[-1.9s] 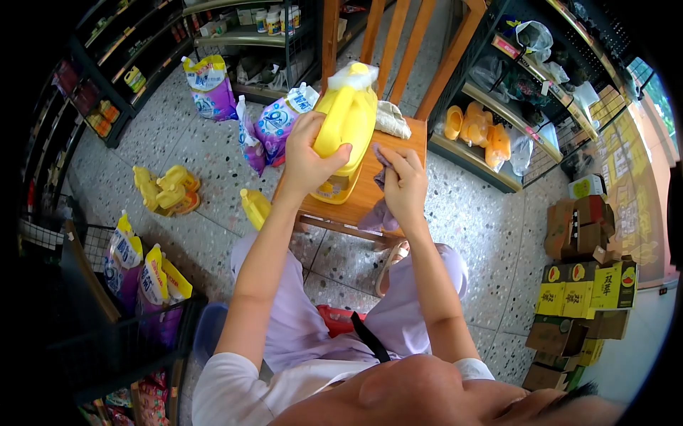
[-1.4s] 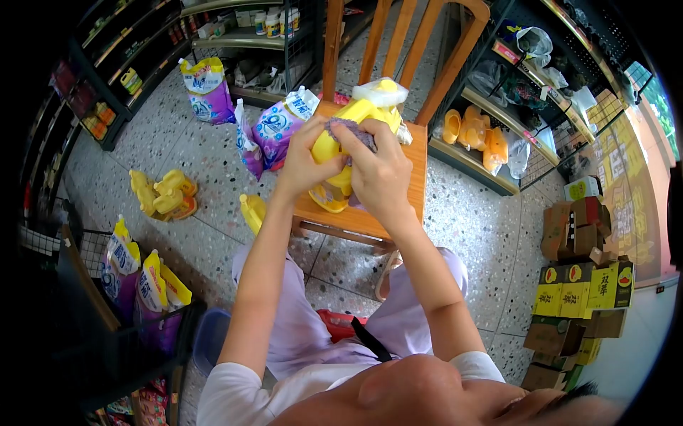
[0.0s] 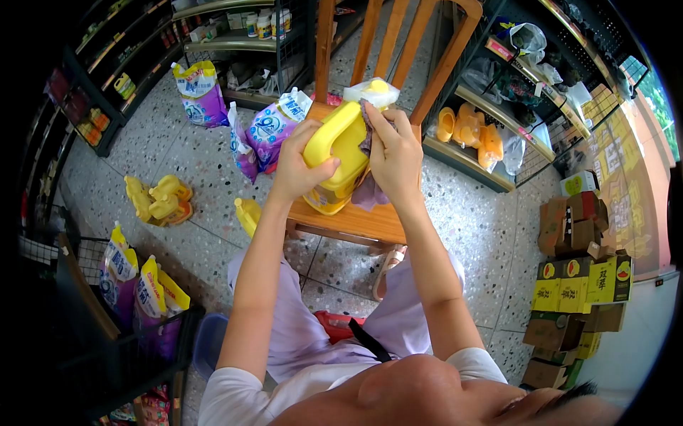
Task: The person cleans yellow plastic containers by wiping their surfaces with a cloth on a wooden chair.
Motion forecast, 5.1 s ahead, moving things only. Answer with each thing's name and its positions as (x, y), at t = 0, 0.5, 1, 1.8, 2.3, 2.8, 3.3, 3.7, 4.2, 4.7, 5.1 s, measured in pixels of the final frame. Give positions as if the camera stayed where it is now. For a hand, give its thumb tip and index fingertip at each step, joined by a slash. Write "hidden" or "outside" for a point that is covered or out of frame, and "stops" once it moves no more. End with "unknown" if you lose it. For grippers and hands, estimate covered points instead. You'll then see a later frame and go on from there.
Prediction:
large yellow detergent jug with wrapped pump: (341, 151) (351, 149) (351, 147) (352, 143) (353, 144) (354, 141) (357, 141) (360, 141) (359, 142) (354, 143) (351, 140)
purple cleaning cloth: (369, 170) (385, 185) (384, 164) (388, 138) (383, 150) (358, 179) (362, 198) (365, 196) (384, 184) (380, 183) (385, 178)
left hand: (336, 163)/(331, 142) (337, 162)/(327, 148) (337, 163)/(326, 151) (339, 162)/(325, 150) (339, 161)/(327, 148) (336, 161)/(325, 147) (331, 160)/(318, 148) (333, 161)/(317, 148) (334, 162)/(318, 147) (323, 158)/(309, 145) (318, 158)/(304, 145)
right hand: (376, 131)/(366, 107) (391, 158)/(385, 137) (389, 142)/(383, 119) (385, 147)/(377, 123) (383, 156)/(378, 131) (358, 187)/(361, 164) (343, 210)/(346, 183) (350, 197)/(361, 171) (374, 173)/(384, 148) (379, 180)/(386, 157) (378, 169)/(391, 147)

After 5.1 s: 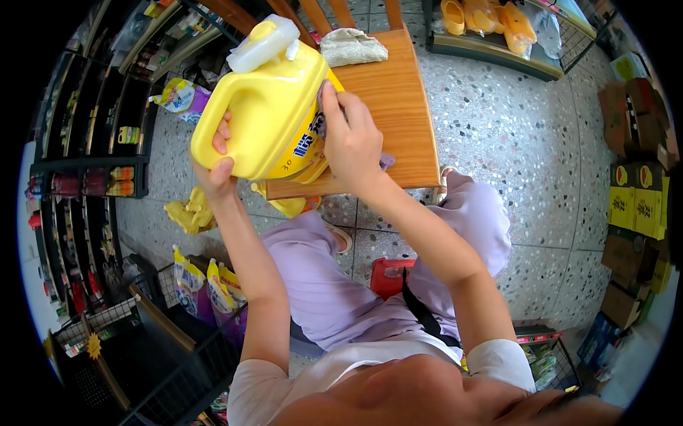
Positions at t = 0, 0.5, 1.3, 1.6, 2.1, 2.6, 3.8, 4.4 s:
purple cleaning cloth: (341, 128) (340, 147) (343, 149) (345, 152) (338, 178) (340, 218) (328, 174) (330, 197)
left hand: (228, 161)/(220, 148) (231, 157)/(222, 146) (232, 157)/(224, 144) (234, 149)/(227, 138) (235, 146)/(228, 137) (235, 146)/(227, 136) (239, 154)/(225, 141) (237, 147)/(227, 138)
right hand: (331, 118)/(327, 86) (323, 143)/(314, 108) (345, 103)/(339, 77) (350, 119)/(348, 93) (339, 152)/(334, 132) (324, 197)/(313, 179) (332, 106)/(335, 81) (334, 156)/(339, 132)

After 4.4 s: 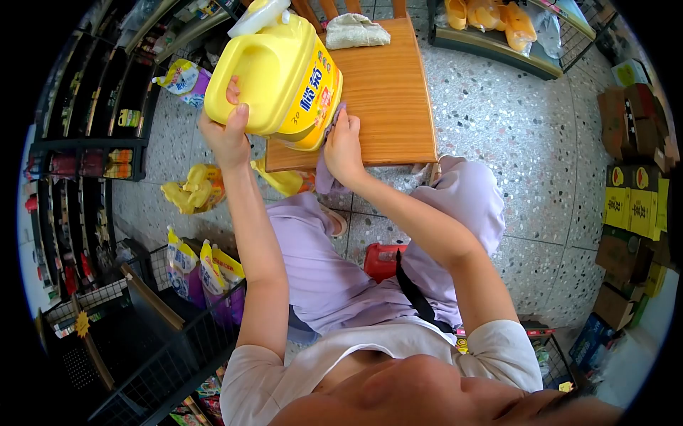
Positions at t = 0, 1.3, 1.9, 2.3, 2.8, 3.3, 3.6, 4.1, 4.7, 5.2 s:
large yellow detergent jug with wrapped pump: (275, 79) (304, 78) (312, 73) (319, 69) (310, 70) (320, 72) (307, 73) (298, 78) stops
purple cleaning cloth: (328, 168) (374, 156) (353, 157) (370, 171) (369, 156) (372, 156) (369, 156) (347, 157) (320, 141) (319, 154)
left hand: (243, 104)/(234, 97) (320, 75)/(290, 74) unknown
right hand: (333, 129)/(340, 107) (377, 102)/(371, 88) (368, 135)/(377, 113) (377, 120)/(383, 103) (383, 102)/(385, 85) (385, 101)/(386, 84) (382, 102)/(383, 87) (368, 112)/(378, 94) (314, 142)/(342, 122) (282, 174)/(282, 150)

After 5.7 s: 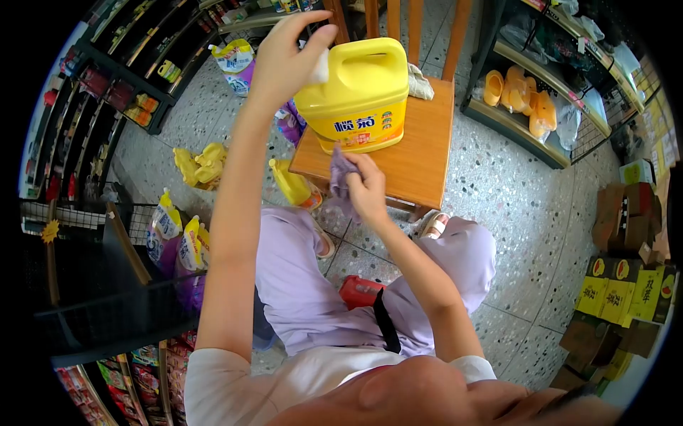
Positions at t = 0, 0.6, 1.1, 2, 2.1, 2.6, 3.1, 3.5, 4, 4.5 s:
large yellow detergent jug with wrapped pump: (354, 98) (354, 98) (354, 98) (354, 98) (354, 98) (352, 94) (353, 88) (355, 93) (353, 71) (355, 59)
purple cleaning cloth: (343, 181) (378, 167) (356, 163) (380, 172) (392, 162) (340, 96) (355, 124) (364, 141) (398, 127) (402, 126)
left hand: (326, 33)/(318, 14) (350, 185)/(344, 159) (305, 150)/(322, 143) (338, 150)/(327, 149) (329, 140)/(305, 128) (334, 132)/(313, 88) (334, 132)/(313, 89) (334, 131)/(313, 88) (337, 96)/(319, 65) (337, 78)/(326, 52)
right hand: (351, 174)/(345, 155) (416, 136)/(403, 117) (406, 137)/(409, 115) (401, 157)/(384, 136) (397, 147)/(397, 125) (342, 114)/(333, 96) (354, 139)/(344, 134) (363, 156)/(352, 148) (396, 136)/(390, 116) (395, 129)/(392, 111)

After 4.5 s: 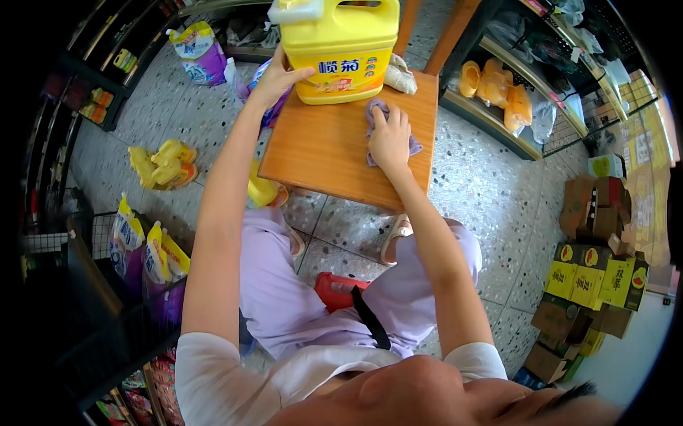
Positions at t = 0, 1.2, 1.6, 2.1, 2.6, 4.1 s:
purple cleaning cloth: (384, 126) (339, 132) (332, 137) (319, 155) (402, 139) (356, 220)
smaller yellow detergent jug with orange label: (264, 189) (256, 182) (235, 176) (190, 166) (334, 143) (353, 129)
left hand: (317, 71)/(303, 39) (250, 171)/(254, 172) (223, 165)/(228, 166) (154, 147)/(164, 149) (288, 87)/(296, 90) (341, 197)/(350, 196)
right hand: (376, 128)/(375, 109) (335, 138)/(325, 120) (326, 143)/(315, 126) (323, 164)/(306, 147) (405, 150)/(402, 123) (375, 214)/(377, 170)

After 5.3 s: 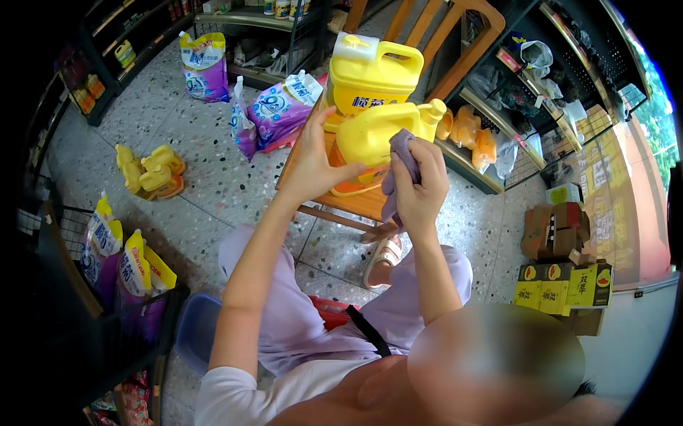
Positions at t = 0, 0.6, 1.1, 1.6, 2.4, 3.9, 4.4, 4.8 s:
purple cleaning cloth: (400, 165) (391, 130) (370, 136) (377, 126) (379, 131) (368, 149) (377, 138) (388, 129)
left hand: (360, 168)/(331, 111) (370, 172)/(344, 119) stops
right hand: (395, 158)/(403, 145) (386, 147)/(376, 124) (370, 157)/(360, 129) (374, 151)/(363, 123) (376, 155)/(364, 131) (372, 166)/(361, 143) (375, 159)/(365, 134) (388, 142)/(376, 117)

